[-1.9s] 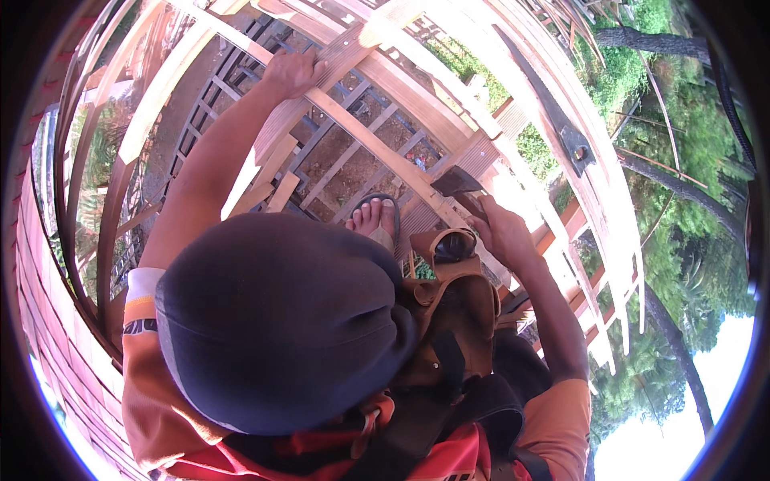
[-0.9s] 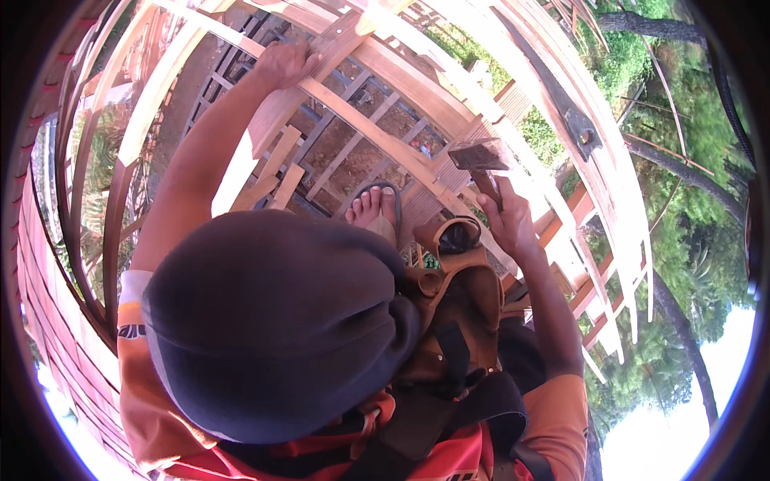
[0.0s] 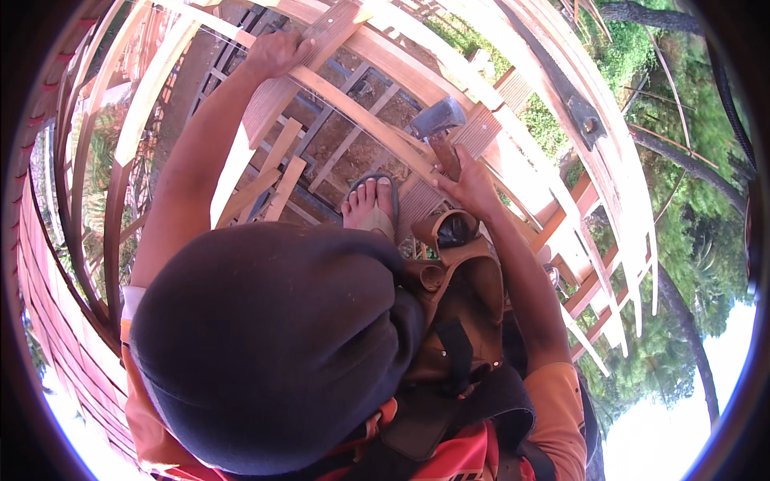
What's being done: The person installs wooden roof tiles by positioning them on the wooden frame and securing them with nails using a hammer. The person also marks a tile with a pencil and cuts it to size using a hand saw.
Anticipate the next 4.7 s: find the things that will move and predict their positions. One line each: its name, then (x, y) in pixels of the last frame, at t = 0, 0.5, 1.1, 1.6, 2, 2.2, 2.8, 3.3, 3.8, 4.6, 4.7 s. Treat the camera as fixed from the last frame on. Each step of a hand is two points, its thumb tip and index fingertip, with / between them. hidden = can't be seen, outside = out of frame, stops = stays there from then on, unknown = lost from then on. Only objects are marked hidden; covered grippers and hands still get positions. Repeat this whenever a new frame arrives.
hatchet with wooden handle: (442, 142) (443, 143) (471, 168) (526, 186) (633, 164) (468, 169) (487, 159) (472, 162) (493, 130) (562, 186) (466, 181)
right hand: (436, 182)/(447, 153) (437, 181)/(449, 156) (467, 190)/(477, 169) (487, 204)/(505, 173) (609, 186)/(574, 142) (476, 186)/(481, 176) (484, 179)/(493, 157) (483, 183)/(487, 160) (496, 167)/(499, 146) (520, 193)/(514, 163) (480, 189)/(485, 176)

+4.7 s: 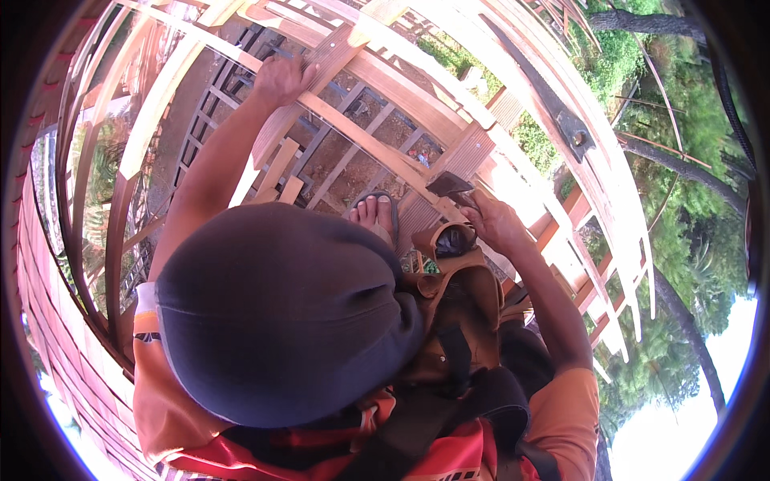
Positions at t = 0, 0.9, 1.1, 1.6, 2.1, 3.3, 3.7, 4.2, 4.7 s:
hatchet with wooden handle: (460, 197) (503, 183) (482, 184) (454, 197) (562, 173) (480, 172) (487, 153) (494, 165) (485, 180)
long thin wooden batten: (318, 106) (313, 108) (316, 105) (313, 110) (311, 110) (319, 115) (299, 52) (343, 66) (334, 71)
left hand: (313, 65)/(298, 61) (299, 74)/(301, 68) (302, 76)/(309, 67) (308, 75)/(303, 69) (301, 77)/(305, 69) (316, 71)/(300, 67) (380, 78)/(368, 47) (428, 148)/(419, 125) (421, 144)/(424, 120)
right hand: (473, 204)/(477, 192) (499, 200)/(495, 179) (483, 201)/(485, 185) (462, 210)/(468, 197) (530, 201)/(522, 166) (482, 182)/(497, 168) (475, 180)/(485, 176) (487, 194)/(494, 189) (491, 205)/(499, 197)

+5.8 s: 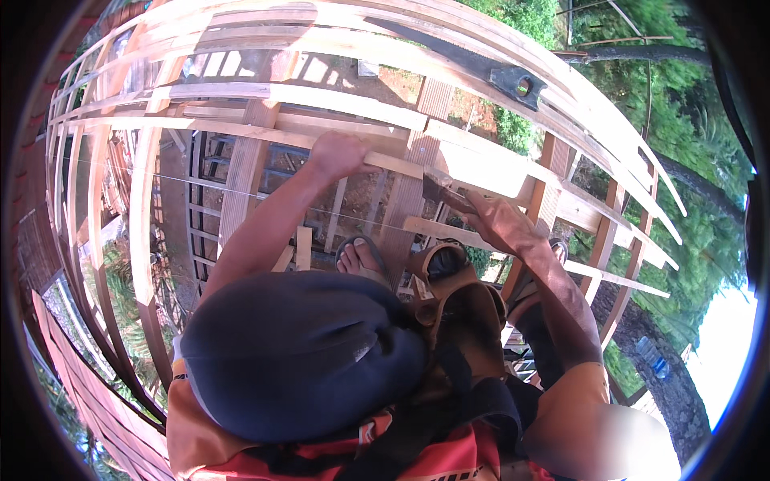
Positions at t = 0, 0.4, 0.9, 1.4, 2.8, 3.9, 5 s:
hatchet with wooden handle: (452, 198) (470, 173) (460, 138) (481, 133) (464, 184) (454, 183) (402, 181)
long thin wooden batten: (295, 139) (297, 143) (301, 144) (301, 140) (301, 131) (262, 176) (256, 176)
left hand: (378, 172)/(357, 152) (382, 174)/(360, 153) (385, 179)/(362, 158) (383, 178)/(359, 156) (385, 170)/(366, 146) (356, 217)/(319, 195) (360, 208)/(324, 197)
right hand: (472, 213)/(478, 196) (484, 181)/(488, 168) (480, 155)/(490, 156) (490, 172)/(500, 158) (475, 216)/(481, 196) (457, 218)/(467, 188) (413, 219)/(420, 190)

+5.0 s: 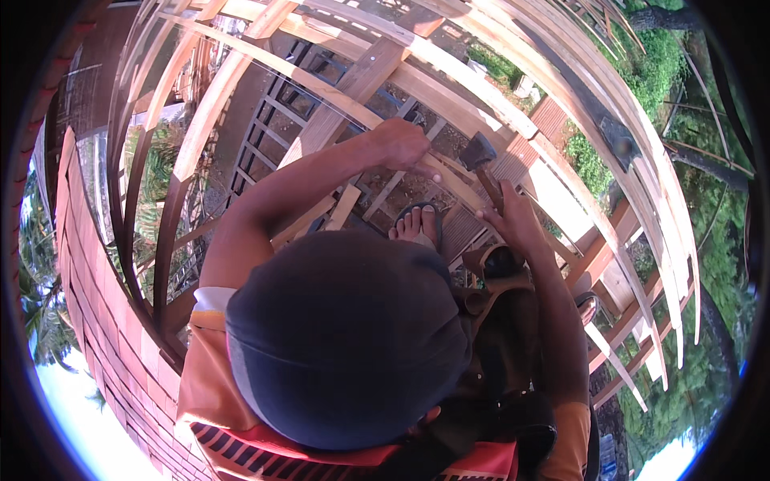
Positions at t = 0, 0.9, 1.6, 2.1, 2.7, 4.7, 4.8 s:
hatchet with wooden handle: (485, 173) (492, 172) (497, 173) (516, 208) (523, 214) (553, 158) (588, 154)
left hand: (437, 180)/(404, 156) (439, 175)/(400, 158) (429, 166)/(393, 150) (424, 167)/(395, 148) stops
right hand: (480, 213)/(497, 189) (482, 215)/(495, 189) (493, 206)/(505, 188) (515, 232)/(522, 213) (512, 230)/(520, 217) (528, 201)/(541, 180) (547, 185)/(564, 163)

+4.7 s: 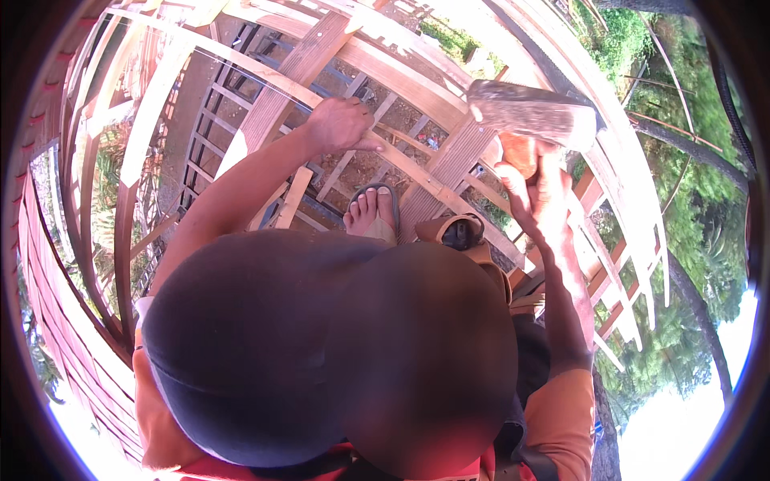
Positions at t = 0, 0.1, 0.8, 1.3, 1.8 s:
hatchet with wooden handle: (523, 137) (564, 135) (482, 169) (477, 171) (476, 176)
left hand: (381, 150)/(356, 128) (379, 151)/(354, 129) (363, 94)/(343, 88) (296, 58)/(275, 68) (291, 59)/(267, 69)
right hand: (497, 181)/(511, 160) (519, 166)/(537, 142) (488, 194)/(496, 171) (483, 194)/(491, 175) (484, 203)/(491, 179)

